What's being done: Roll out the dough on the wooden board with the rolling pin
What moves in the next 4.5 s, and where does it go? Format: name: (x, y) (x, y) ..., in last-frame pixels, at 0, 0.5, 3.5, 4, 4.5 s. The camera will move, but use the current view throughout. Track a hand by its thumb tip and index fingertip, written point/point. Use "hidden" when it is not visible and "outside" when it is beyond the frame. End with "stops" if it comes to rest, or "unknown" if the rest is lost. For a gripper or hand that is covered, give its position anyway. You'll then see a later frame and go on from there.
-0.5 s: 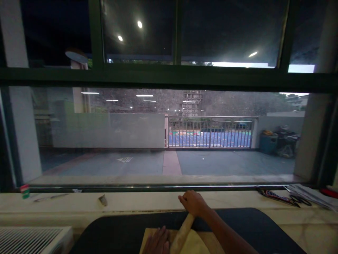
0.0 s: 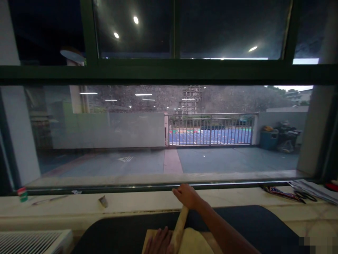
wooden rolling pin: (180, 228) (187, 239) outside outside outside
right hand: (173, 195)/(179, 199) (188, 198)/(194, 214) unknown

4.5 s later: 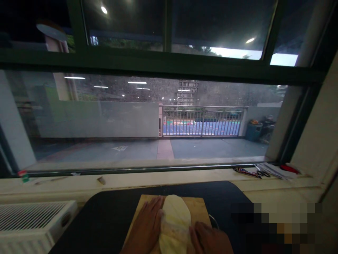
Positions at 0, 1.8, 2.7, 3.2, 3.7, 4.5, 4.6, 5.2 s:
wooden rolling pin: (175, 229) outside (176, 216) (178, 223) (177, 230) (178, 220) (177, 218) (178, 214)
left hand: (159, 211)/(164, 199) (154, 226)/(160, 209) (161, 203)/(164, 194) (164, 213)/(165, 197) (162, 223)/(166, 207) (161, 207)/(164, 198) (161, 204)/(165, 198) (159, 205)/(165, 201)

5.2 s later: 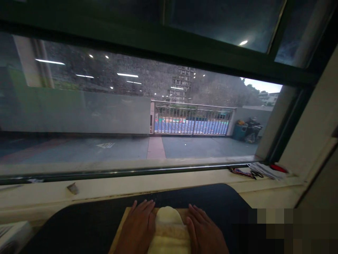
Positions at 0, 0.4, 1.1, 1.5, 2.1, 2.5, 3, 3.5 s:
wooden rolling pin: (171, 231) (169, 215) (170, 224) (173, 228) (175, 231) (170, 219) (170, 239) (168, 238)
left hand: (147, 220)/(156, 212) (148, 219)/(154, 212) (150, 215)/(158, 208) (147, 215)/(158, 211) (156, 214)/(161, 209) (150, 215)/(156, 211) (150, 209)/(157, 210) (146, 207)/(154, 210)
right hand: (190, 222)/(184, 215) (184, 198)/(184, 208) (187, 212)/(186, 218) (191, 220)/(190, 224) (197, 232)/(188, 216) (188, 193)/(187, 202) unknown

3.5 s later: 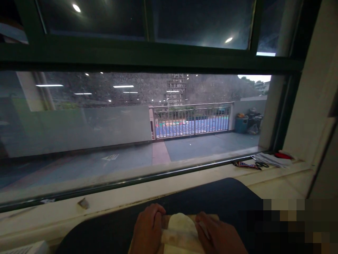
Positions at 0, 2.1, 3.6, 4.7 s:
wooden rolling pin: (181, 238) (177, 214) (174, 209) (181, 221)
left hand: (156, 212)/(164, 213) (156, 205)/(161, 207) (153, 212)/(161, 210) (158, 214)/(165, 210)

